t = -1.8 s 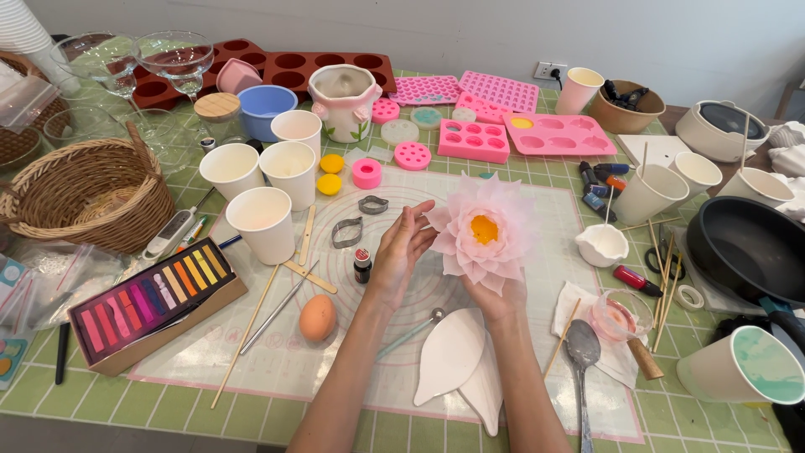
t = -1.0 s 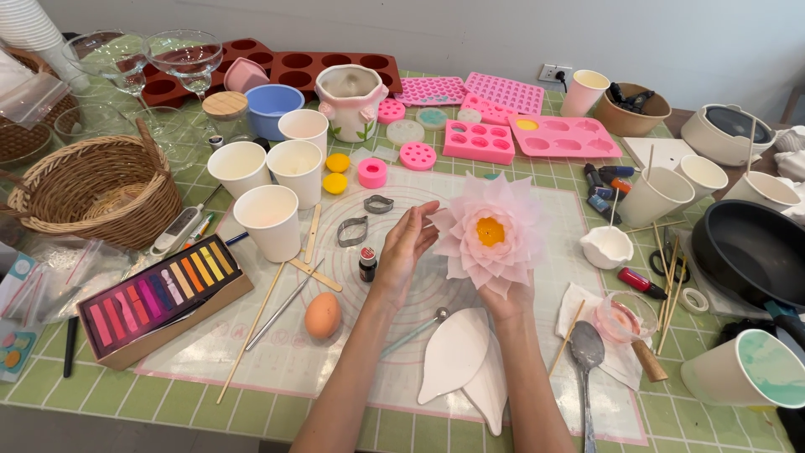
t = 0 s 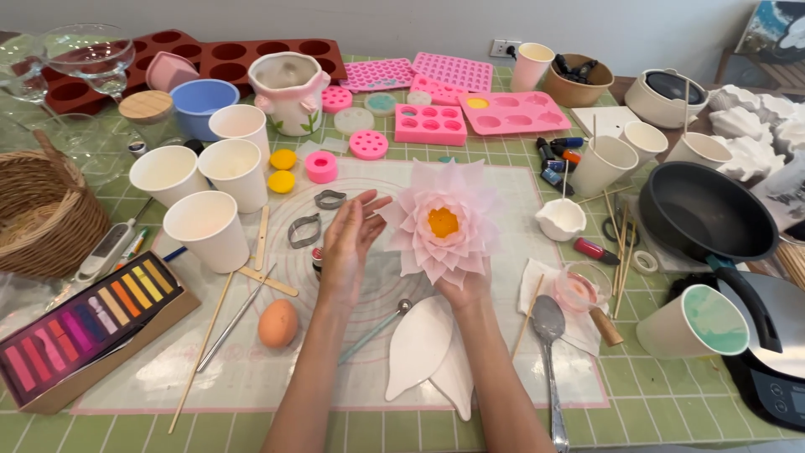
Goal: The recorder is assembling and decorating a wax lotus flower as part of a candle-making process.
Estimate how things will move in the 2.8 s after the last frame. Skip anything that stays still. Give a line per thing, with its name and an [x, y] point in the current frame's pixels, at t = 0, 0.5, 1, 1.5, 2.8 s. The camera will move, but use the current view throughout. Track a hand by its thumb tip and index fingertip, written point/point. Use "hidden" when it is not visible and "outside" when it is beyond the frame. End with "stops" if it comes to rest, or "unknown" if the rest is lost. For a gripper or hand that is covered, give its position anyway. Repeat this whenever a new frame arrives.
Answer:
pink wax lotus flower: [443, 223] [447, 218] [444, 219] [446, 216] [427, 228]
left hand: [352, 203]/[373, 192] [354, 205]/[378, 196] [358, 206]/[380, 198] [362, 214]/[402, 210] [329, 237]/[403, 220]
right hand: [473, 219]/[448, 201] [469, 219]/[445, 196] [470, 218]/[445, 199] [478, 214]/[455, 196] [468, 233]/[459, 220]

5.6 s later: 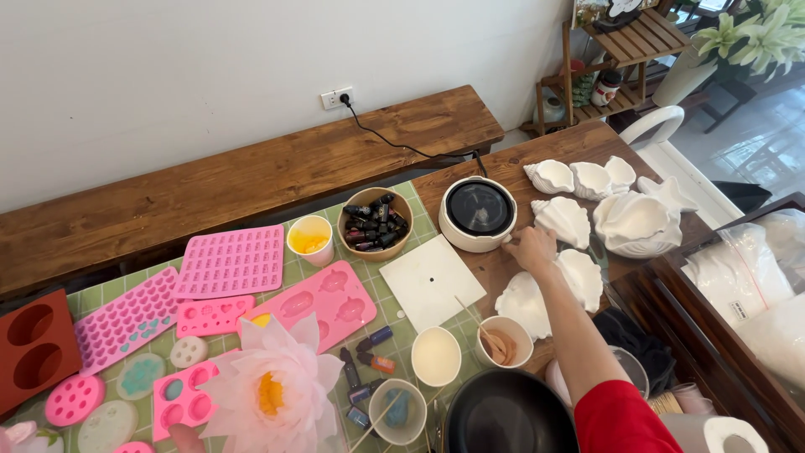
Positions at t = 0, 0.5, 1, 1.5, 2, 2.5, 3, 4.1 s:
pink wax lotus flower: hidden hidden outside outside [309, 436] [326, 427] [324, 414] outside
right hand: [503, 246]/[512, 241] [503, 250]/[512, 242] [551, 257]/[552, 246] [413, 404]/[404, 379] [351, 446]/[347, 423] [344, 422]/[360, 363] [326, 416]/[339, 368] outside/[322, 418]

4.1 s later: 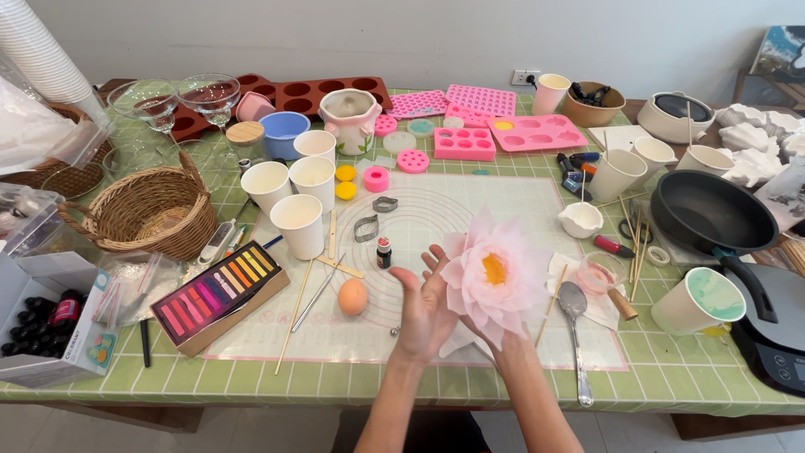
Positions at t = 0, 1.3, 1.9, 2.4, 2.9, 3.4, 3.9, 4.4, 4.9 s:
pink wax lotus flower: [493, 273] [467, 292] [506, 278] [479, 251] [480, 246] [487, 223] [483, 258] [497, 294] [512, 273]
left hand: [383, 268]/[465, 244] [386, 300]/[452, 275] [403, 263]/[427, 232] [412, 263]/[421, 246] [464, 280]/[463, 264] [479, 264]/[472, 247] [470, 285]/[460, 239] [475, 303]/[468, 257] [483, 279]/[489, 242]
right hand: [482, 257]/[455, 239] [486, 268]/[484, 240] [517, 257]/[489, 238] [498, 249]/[474, 234] [510, 248]/[491, 231] [526, 259]/[498, 228] [486, 317]/[506, 267] [508, 324]/[516, 276] [510, 297]/[524, 261]

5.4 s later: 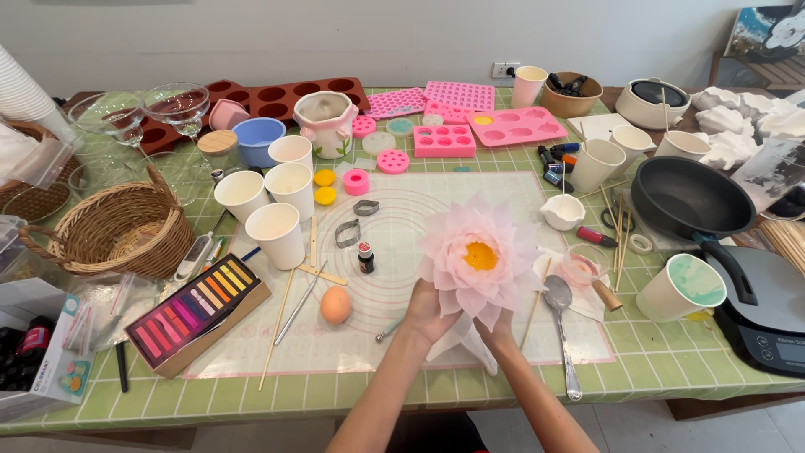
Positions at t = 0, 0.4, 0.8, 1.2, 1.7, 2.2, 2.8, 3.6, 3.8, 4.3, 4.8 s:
pink wax lotus flower: [479, 259] [468, 263] [464, 262] [462, 246] [461, 224] [456, 227] stops
left hand: [443, 256]/[465, 239] [429, 254]/[454, 238] [422, 251]/[449, 235] [423, 245]/[446, 230] [413, 223]/[435, 218] [383, 223]/[414, 221] [381, 222]/[406, 218] stops
right hand: [465, 277]/[486, 249] [476, 274]/[472, 246] [472, 274]/[469, 247] [460, 265]/[463, 238] [453, 244]/[458, 224] [457, 250]/[461, 223] [490, 263]/[499, 219] [520, 222]/[487, 229] [518, 220]/[482, 224] [526, 217]/[485, 219] [527, 221]/[486, 227]

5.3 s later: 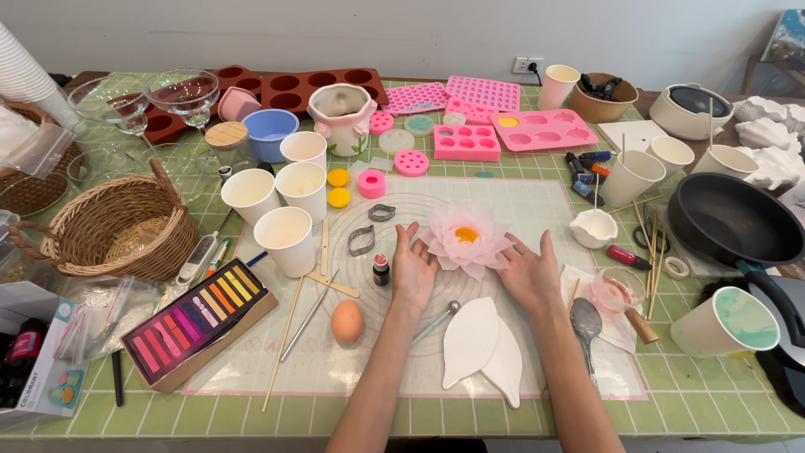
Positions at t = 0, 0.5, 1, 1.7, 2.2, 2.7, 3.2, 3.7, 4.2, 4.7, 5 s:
loose pale pink wax petal: hidden hidden hidden hidden hidden hidden [293, 173] [321, 162] [360, 150] [355, 163] [424, 191]
left hand: [396, 228]/[416, 221] [392, 228]/[418, 219] [388, 229]/[419, 218] [398, 229]/[422, 224] [443, 232]/[412, 208] [309, 175]/[302, 168] [280, 162]/[279, 165] [315, 143]/[309, 152] [346, 146]/[346, 140] [345, 152]/[344, 143] [416, 173]/[420, 171]
right hand: [548, 230]/[501, 232] [554, 228]/[501, 220] [560, 229]/[506, 217] [554, 226]/[503, 223] [547, 230]/[501, 230] [546, 234]/[499, 230] [540, 235]/[496, 230] [537, 234]/[496, 231] [535, 236]/[496, 232] stops

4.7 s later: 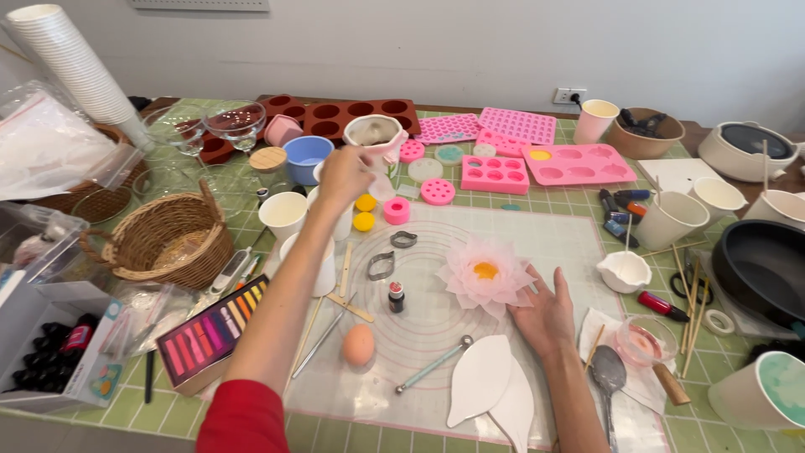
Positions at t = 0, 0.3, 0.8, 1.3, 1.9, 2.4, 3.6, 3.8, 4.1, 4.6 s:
pink wax lotus flower: [484, 274] [484, 274] [484, 274] [484, 274] [484, 274] [484, 274] [486, 285] [485, 278] [447, 220] [458, 201]
loose pale pink wax petal: [381, 186] [449, 215] [464, 236] [463, 236] [459, 236] [379, 182] hidden hidden hidden hidden
left hand: [371, 175]/[372, 167] [442, 197]/[446, 195] [464, 223]/[462, 226] [462, 219]/[463, 226] [457, 218]/[458, 224] [373, 161]/[375, 168] [446, 235]/[458, 250] [435, 224]/[446, 234] [371, 156]/[406, 174] [410, 155]/[436, 176]
right hand: [560, 270]/[519, 261] [566, 269]/[525, 262] [564, 266]/[525, 260] [565, 268]/[526, 261] [564, 269]/[525, 261] [563, 271]/[523, 263] [567, 278]/[513, 273] [579, 274]/[517, 264] [562, 198]/[486, 204] [530, 184]/[477, 196]

